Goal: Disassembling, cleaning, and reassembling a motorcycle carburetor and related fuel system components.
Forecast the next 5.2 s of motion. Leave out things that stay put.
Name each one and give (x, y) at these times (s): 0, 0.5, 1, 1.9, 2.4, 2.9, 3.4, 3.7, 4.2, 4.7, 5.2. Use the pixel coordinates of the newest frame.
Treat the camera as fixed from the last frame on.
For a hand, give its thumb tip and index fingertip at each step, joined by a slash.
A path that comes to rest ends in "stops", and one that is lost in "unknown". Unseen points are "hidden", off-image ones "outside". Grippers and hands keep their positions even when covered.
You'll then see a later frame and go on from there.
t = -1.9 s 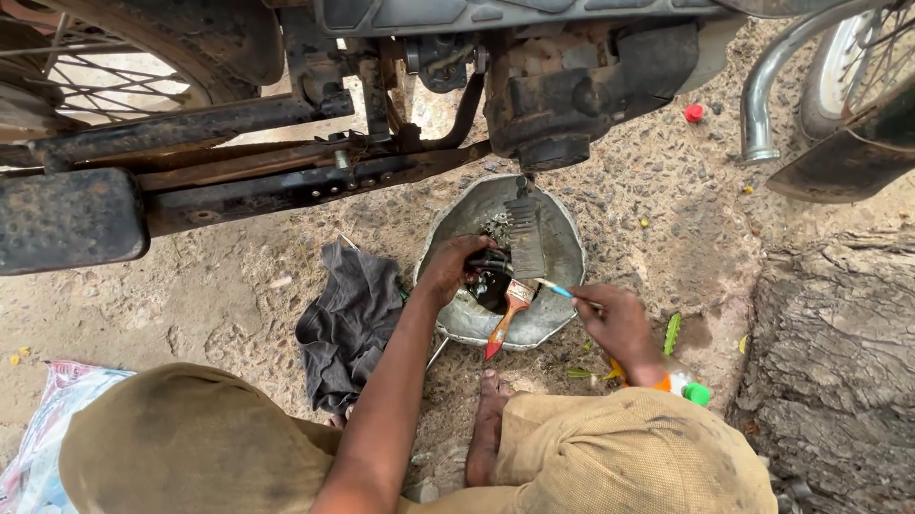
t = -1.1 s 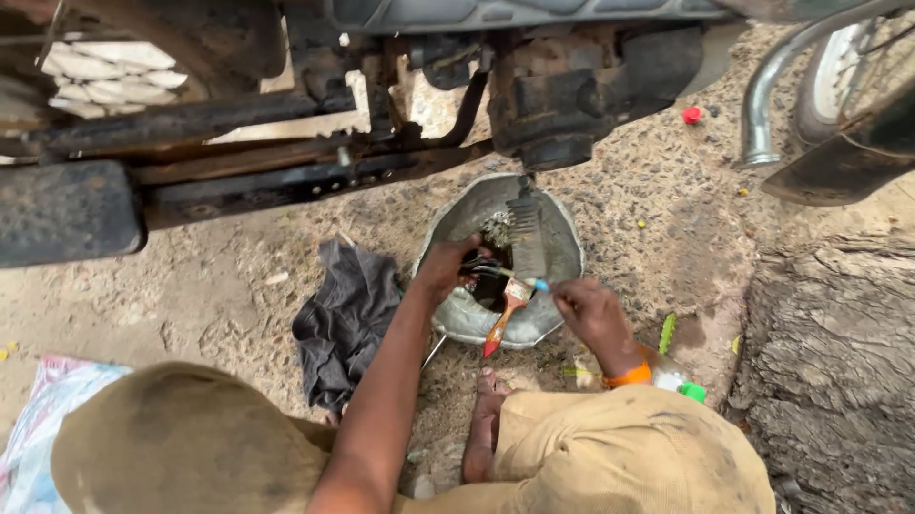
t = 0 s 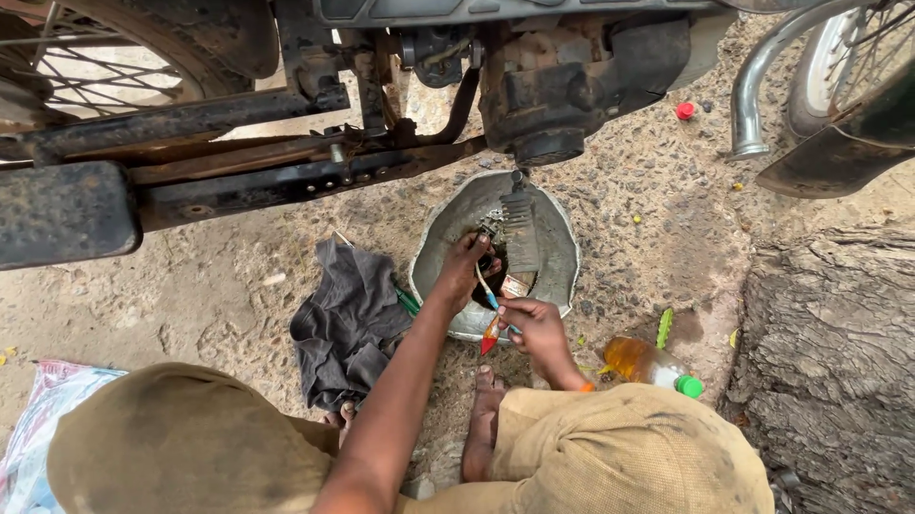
blue and white toothbrush: (490, 296) (518, 303) (533, 287) stops
plastic bottle with green cap: (646, 367) (646, 367) (656, 362) (666, 362) (648, 280) (638, 288) (634, 284) (642, 283) (637, 286) stops
left hand: (487, 239)/(489, 242) (482, 237)/(484, 233) (488, 251)/(476, 236) (489, 244)/(499, 258) (493, 244)/(503, 254) (512, 245)/(508, 251) (500, 223)/(511, 249) (497, 217)/(510, 250) (502, 235)/(504, 230) (497, 234)/(488, 232) (497, 225)/(502, 231)
right hand: (503, 314)/(498, 307) (526, 313)/(516, 305) (652, 359)/(660, 343) (665, 384)/(672, 369) (659, 296)/(644, 269) (624, 296)/(668, 263) (623, 292)/(683, 253) (631, 289)/(699, 259) (625, 295)/(680, 262) (625, 297)/(683, 269) (620, 297)/(674, 270)

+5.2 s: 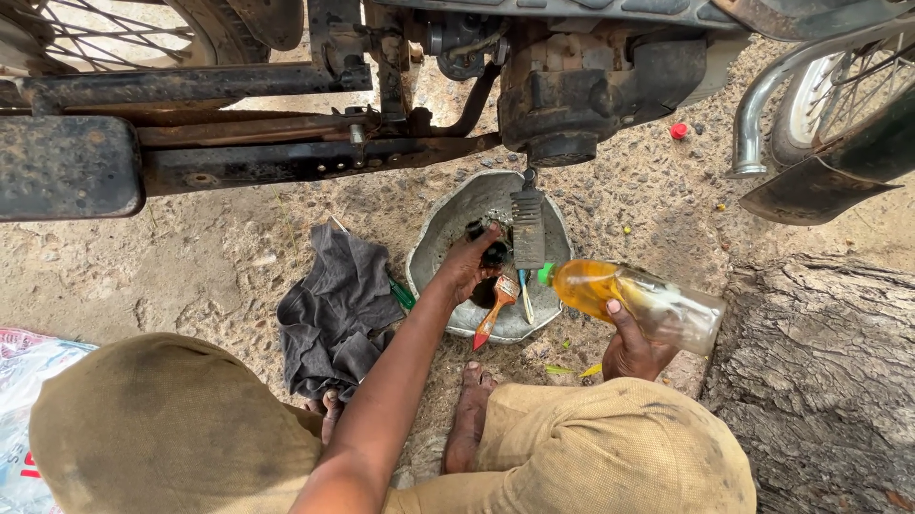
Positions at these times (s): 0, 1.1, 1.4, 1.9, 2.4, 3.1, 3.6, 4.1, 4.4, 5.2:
plastic bottle with green cap: (636, 301) (641, 304) (644, 304) (641, 302) (638, 292) (634, 337) (623, 334) (578, 342) (527, 393) hidden
black carburetor intake part: (490, 248) (497, 249) (494, 248) (501, 266) (503, 272) (488, 254) (476, 248) (445, 216) (408, 178) (235, 151)
left hand: (497, 229)/(500, 236) (489, 235)/(497, 244) (484, 235)/(497, 244) (502, 259)/(514, 245) (501, 282)/(513, 254) (498, 252)/(501, 232) (475, 243)/(496, 207) (464, 230)/(455, 201) (423, 209)/(416, 167) (213, 110)/(217, 123)
right hand: (615, 308)/(667, 286) (626, 311)/(686, 299) (628, 311)/(680, 304) (625, 308)/(686, 292) (626, 296)/(656, 280) (671, 353)/(633, 350) (660, 398)/(632, 399) (620, 318)/(603, 326) (656, 245)/(646, 246) (213, 202)/(220, 142)

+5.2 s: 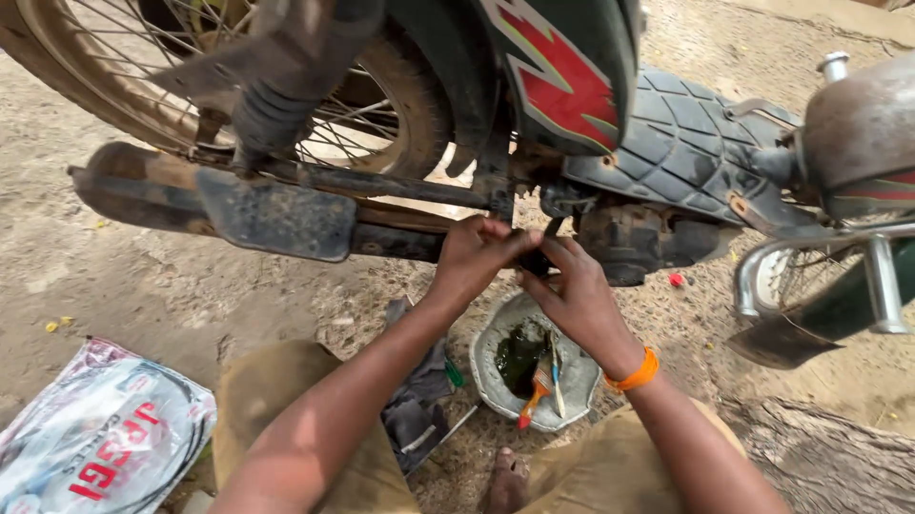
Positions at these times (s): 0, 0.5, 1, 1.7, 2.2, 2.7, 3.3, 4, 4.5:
black carburetor intake part: (530, 256) hidden hidden (500, 213) (462, 206) (423, 209) (436, 199) (486, 221) (547, 235)
dark grey rag: (417, 393) (417, 393) (417, 393) (417, 393) (421, 381) (405, 404) (415, 377) (493, 357) (494, 330)
left hand: (532, 235)/(504, 236) (464, 167)/(455, 175) (474, 184)/(449, 161) (484, 198)/(474, 199) (470, 216)/(460, 195) (438, 201)/(437, 194) (454, 198)/(462, 189) (502, 222)/(512, 205) (544, 291)/(531, 209)
right hand: (522, 279)/(530, 250) (506, 254)/(525, 224) (486, 236)/(503, 215) (504, 229)/(509, 213) (412, 419)/(433, 403) (419, 356)/(432, 354) (439, 336)/(427, 344) (501, 322)/(488, 304) (571, 257)/(563, 232)

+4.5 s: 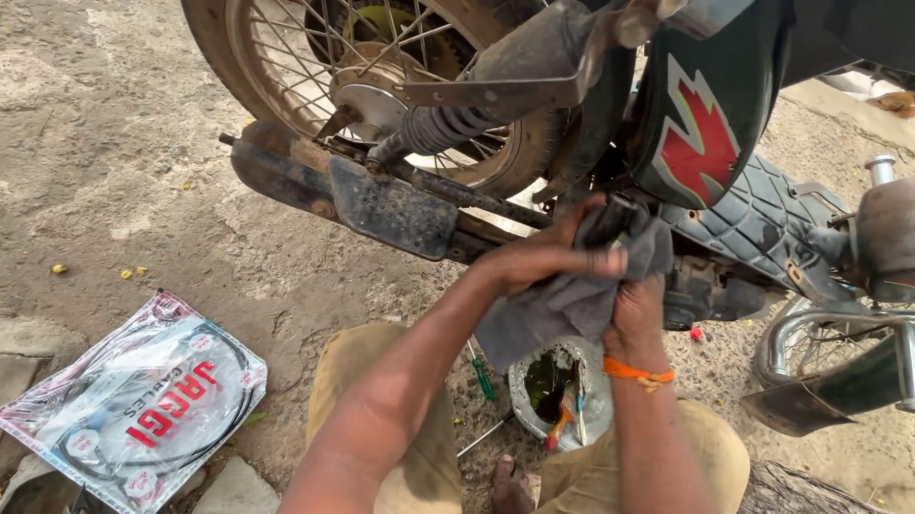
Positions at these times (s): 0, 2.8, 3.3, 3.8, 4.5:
black carburetor intake part: (609, 224) hidden hidden (562, 241) (600, 283)
dark grey rag: (579, 293) hidden (583, 317) (673, 272) (658, 260)
right hand: (630, 247)/(624, 223) (513, 307)/(501, 287) (595, 300)/(569, 290) (680, 271)/(651, 256) (624, 264)/(636, 276)

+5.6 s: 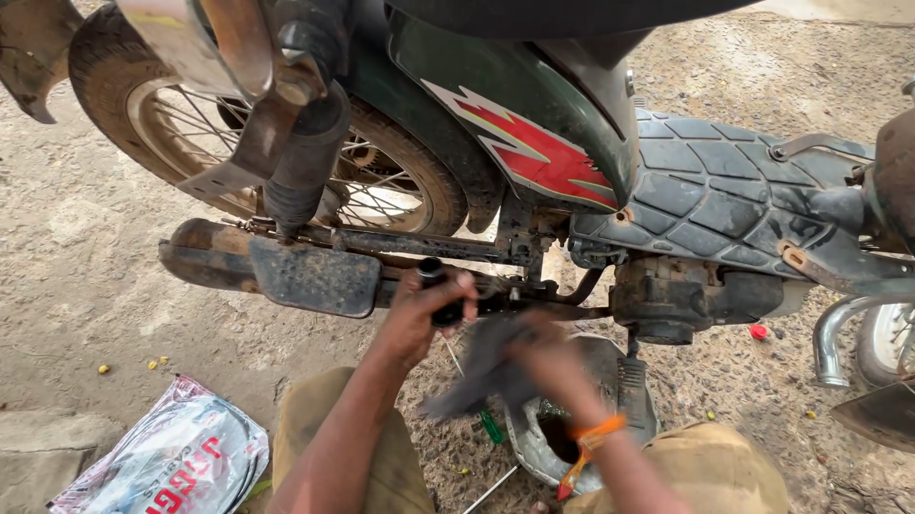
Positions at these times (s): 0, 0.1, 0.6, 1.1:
black carburetor intake part: (440, 291) (453, 300) (485, 307) (501, 288)
dark grey rag: (486, 368) (451, 420) (440, 433) (440, 433)
left hand: (466, 281)/(466, 291) (476, 287)/(476, 298) (507, 297)/(507, 312) (508, 302)/(508, 279)
right hand: (525, 354)/(515, 337) (456, 385)/(458, 356) (516, 326)/(513, 283) (521, 321)/(524, 276)

